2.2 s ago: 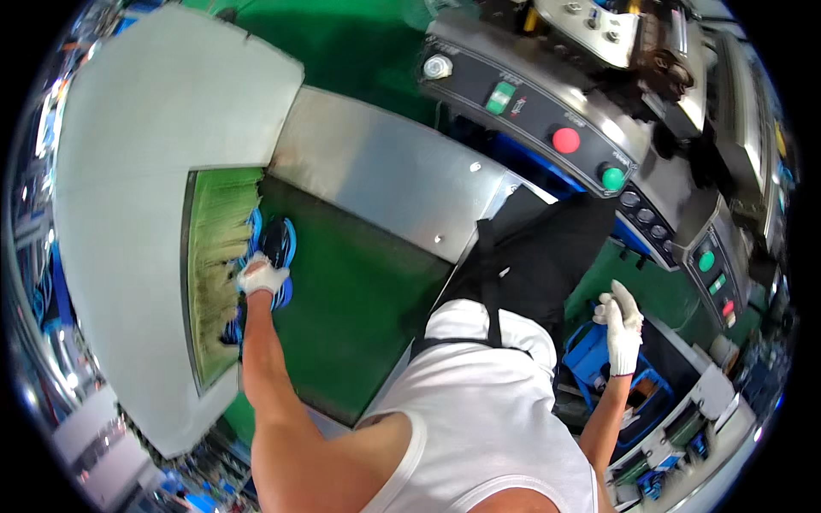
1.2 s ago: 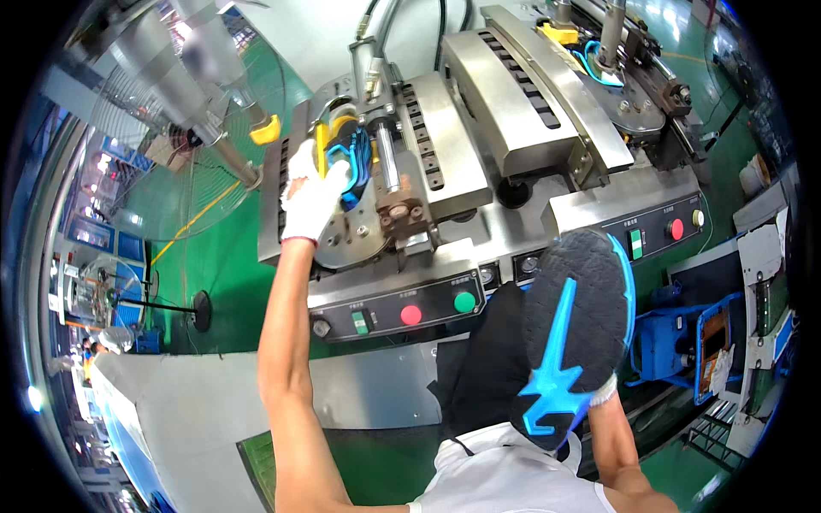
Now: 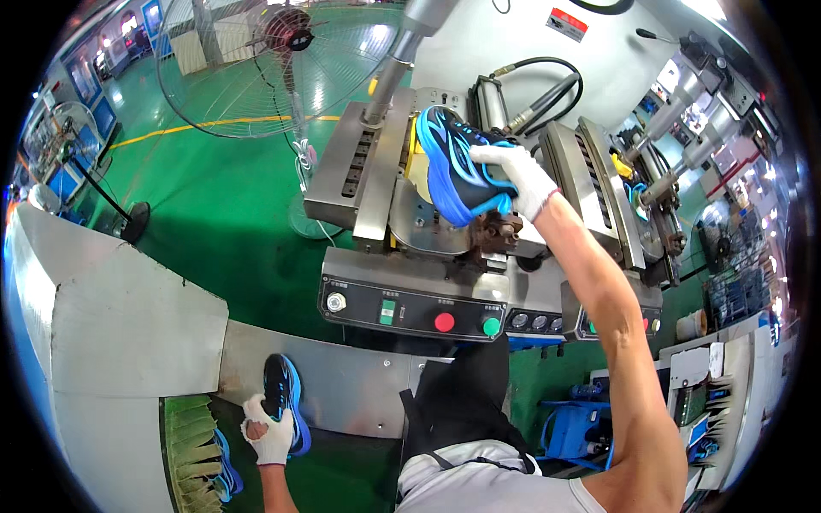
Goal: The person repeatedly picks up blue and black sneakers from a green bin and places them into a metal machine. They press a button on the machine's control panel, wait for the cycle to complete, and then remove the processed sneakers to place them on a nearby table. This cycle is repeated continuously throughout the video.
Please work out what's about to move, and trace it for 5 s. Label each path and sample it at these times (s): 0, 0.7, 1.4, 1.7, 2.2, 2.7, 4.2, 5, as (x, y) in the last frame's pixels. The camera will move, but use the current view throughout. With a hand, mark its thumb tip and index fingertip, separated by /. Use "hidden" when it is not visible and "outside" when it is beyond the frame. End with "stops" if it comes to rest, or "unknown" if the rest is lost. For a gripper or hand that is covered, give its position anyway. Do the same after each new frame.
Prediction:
blue and black sneaker: (462, 164) (446, 158) (456, 145) stops
blue and black sneaker: (285, 403) (287, 395) (307, 404) (331, 402) (565, 411) (700, 414) hidden (716, 399)
blue and black sneaker: hidden hidden hidden hidden hidden hidden outside (372, 428)
left hand: (285, 413)/(264, 400) (297, 427)/(274, 409) (316, 416)/(285, 400) (322, 404)/(319, 396) (548, 393)/(550, 389) (605, 453)/(629, 445) outside (380, 436)/(375, 428)
right hand: (474, 151)/(470, 154) (432, 143)/(445, 136) (402, 198)/(433, 162) (469, 335)/(480, 301) (513, 462)/(554, 408) (691, 415)/(687, 431) (560, 359)/(566, 340) (416, 443)/(412, 410)

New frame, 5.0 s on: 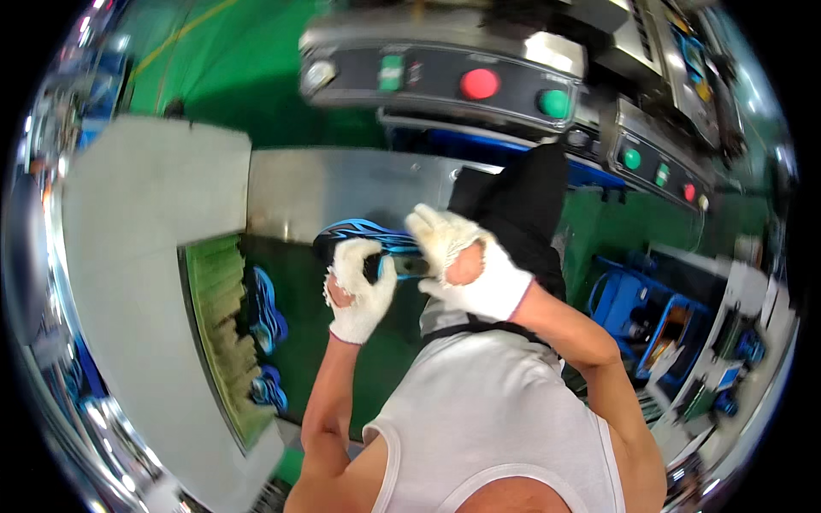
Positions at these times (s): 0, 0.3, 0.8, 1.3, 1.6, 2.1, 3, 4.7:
blue and black sneaker: (693, 58) (693, 58) (669, 45) (686, 42) (729, 143) (531, 208) (532, 217) hidden
blue and black sneaker: (372, 249) (567, 191) (642, 271) (647, 265) (684, 229) (675, 47) (696, 24) (696, 24)
left hand: (386, 259)/(377, 249) (582, 237)/(602, 199) (681, 44)/(664, 10) (694, 16)/(694, 6) (727, 122)/(728, 116) (508, 228)/(538, 226) (534, 233)/(554, 228) (512, 243)/(505, 240)
right hand: (424, 269)/(417, 224) (541, 236)/(553, 207) (622, 291)/(619, 289) (626, 288)/(622, 301) (668, 251)/(674, 249) (675, 38)/(687, 47) (582, 158)/(622, 131) (662, 322)/(663, 318)

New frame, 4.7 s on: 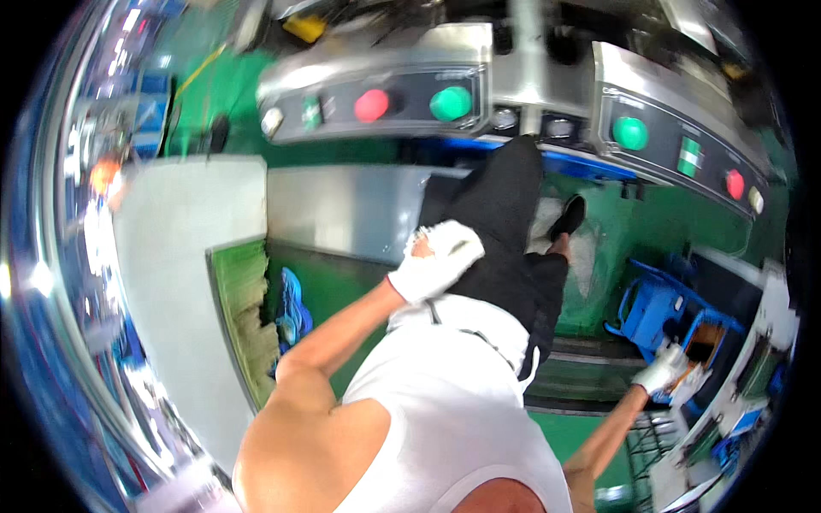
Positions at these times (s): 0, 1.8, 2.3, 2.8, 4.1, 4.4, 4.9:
blue and black sneaker: hidden outside (253, 49) (301, 224) (331, 237) (452, 256) (710, 415)
blue and black sneaker: (291, 308) (531, 244) (514, 186) outside outside stops
left hand: (470, 251)/(467, 247) outside (228, 82)/(203, 62) (324, 248)/(304, 234) (310, 198)/(314, 191) (436, 159)/(458, 159) (624, 363)/(674, 370)
right hand: (681, 349)/(686, 343) (550, 312)/(558, 224) (514, 256)/(536, 194) outside (423, 210)/(438, 139) (422, 317)/(480, 240) (680, 411)/(687, 408)

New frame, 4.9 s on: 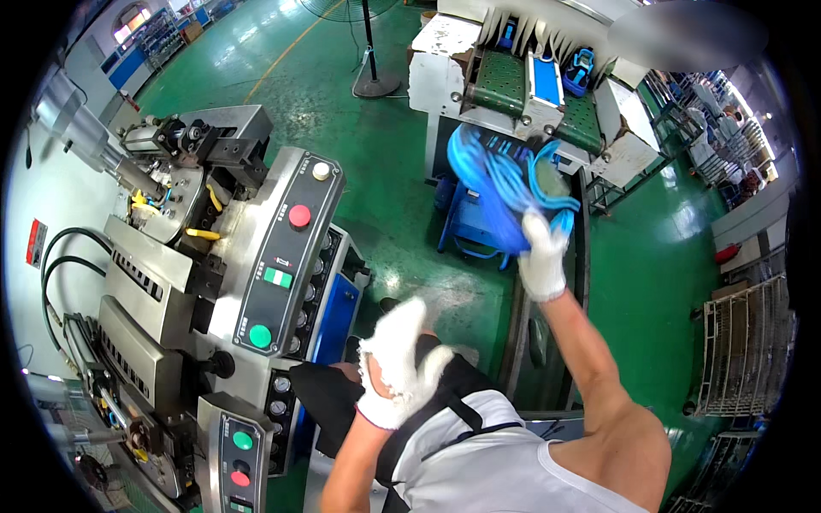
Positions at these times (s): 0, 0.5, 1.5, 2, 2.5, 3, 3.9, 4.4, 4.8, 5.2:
blue and black sneaker: (511, 190) (519, 41) hidden hidden (503, 42) stops
blue and black sneaker: (156, 201) (156, 201) (156, 201) (156, 201) (156, 201) (156, 201) (149, 228) (328, 434) (329, 432) (317, 439)
blue and black sneaker: hidden hidden outside outside outside (361, 349) (343, 267) (142, 241) (159, 244) hidden
left hand: (432, 348)/(424, 305) (407, 385)/(390, 365) outside outside outside (210, 305)/(169, 283) (122, 238)/(116, 225) (354, 448)/(347, 432) (361, 445)/(352, 428) (354, 440)/(345, 426)
right hand: (521, 224)/(524, 207) (511, 60)/(523, 58) (348, 322)/(335, 297) (338, 357)/(319, 338) (358, 504)/(337, 500) (408, 350)/(400, 331) (394, 288)/(406, 283) (170, 200)/(188, 183) (185, 224)/(196, 200) (277, 366)/(246, 323)

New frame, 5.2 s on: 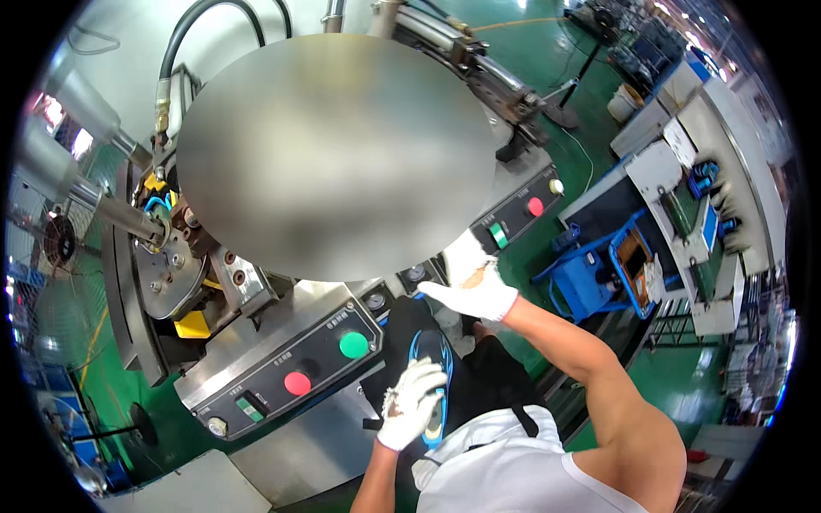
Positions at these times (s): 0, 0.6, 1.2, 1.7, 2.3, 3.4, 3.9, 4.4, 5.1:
blue and black sneaker: (430, 381) (580, 338) (719, 277) hidden hidden (725, 239) stops
blue and black sneaker: (159, 205) (159, 205) (159, 205) (159, 205) (159, 205) (159, 205) (193, 238) (164, 229) (286, 482)
blue and black sneaker: hidden hidden hidden hidden outside (320, 484) (449, 371) (466, 354) (184, 229)
left hand: (436, 397)/(444, 380) (578, 345)/(596, 330) (555, 381)/(569, 360) (467, 388)/(465, 373) outside (353, 497)/(342, 497) (188, 245)/(159, 232) (157, 219)/(127, 218) (316, 483)/(295, 486)
right hand: (426, 285)/(431, 227) (525, 402)/(572, 342) (712, 272)/(714, 279) (680, 257)/(686, 260) (526, 289)/(528, 266) (361, 488)/(329, 473) (482, 410)/(458, 351) (496, 398)/(491, 336) (175, 210)/(180, 203)

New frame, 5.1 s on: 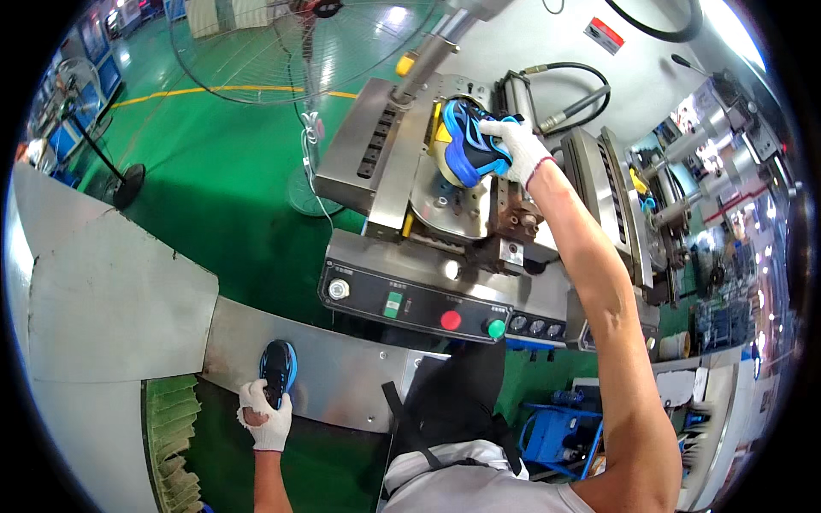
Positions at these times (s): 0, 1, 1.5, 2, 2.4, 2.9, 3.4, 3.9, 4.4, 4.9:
blue and black sneaker: (277, 376) (303, 390) (499, 418) (665, 440) (676, 423) hidden hidden hidden hidden hidden
blue and black sneaker: outside outside outside outside outside outside outside outside (246, 501) (249, 487)
left hand: (284, 398)/(263, 383) (302, 399)/(299, 385) (510, 414)/(513, 410) (585, 464)/(617, 449) (516, 437)/(527, 417) (379, 405)/(375, 396) outside outside (255, 474)/(232, 470) (264, 488)/(245, 501)
right hand: (481, 125)/(481, 125) (466, 350)/(481, 311) (473, 469)/(504, 414) (658, 444)/(659, 446) (669, 418)/(671, 432) (567, 409)/(570, 404) (542, 376)/(554, 354) (559, 370)/(569, 352) (479, 416)/(476, 379) (489, 415)/(488, 386)

